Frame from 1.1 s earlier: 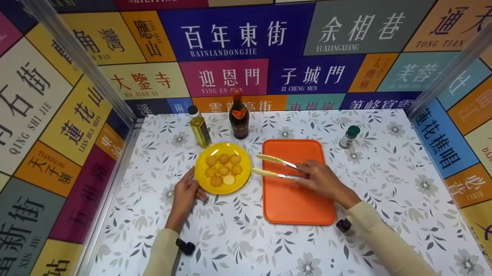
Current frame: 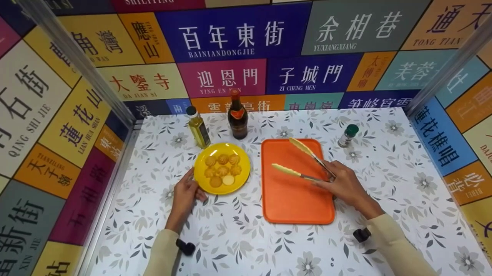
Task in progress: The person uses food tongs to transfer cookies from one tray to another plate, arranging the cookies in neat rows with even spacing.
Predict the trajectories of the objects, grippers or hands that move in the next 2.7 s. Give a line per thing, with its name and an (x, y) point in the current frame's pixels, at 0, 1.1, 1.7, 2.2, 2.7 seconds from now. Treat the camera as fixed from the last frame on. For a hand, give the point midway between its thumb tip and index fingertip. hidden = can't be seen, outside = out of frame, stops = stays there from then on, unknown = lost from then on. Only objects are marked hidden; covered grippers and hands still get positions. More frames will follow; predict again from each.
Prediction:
metal tongs with yellow tips: (309, 168) (344, 172) (356, 177) (362, 176) (365, 176)
right hand: (321, 168) (354, 174) (365, 182) (368, 183) (369, 183)

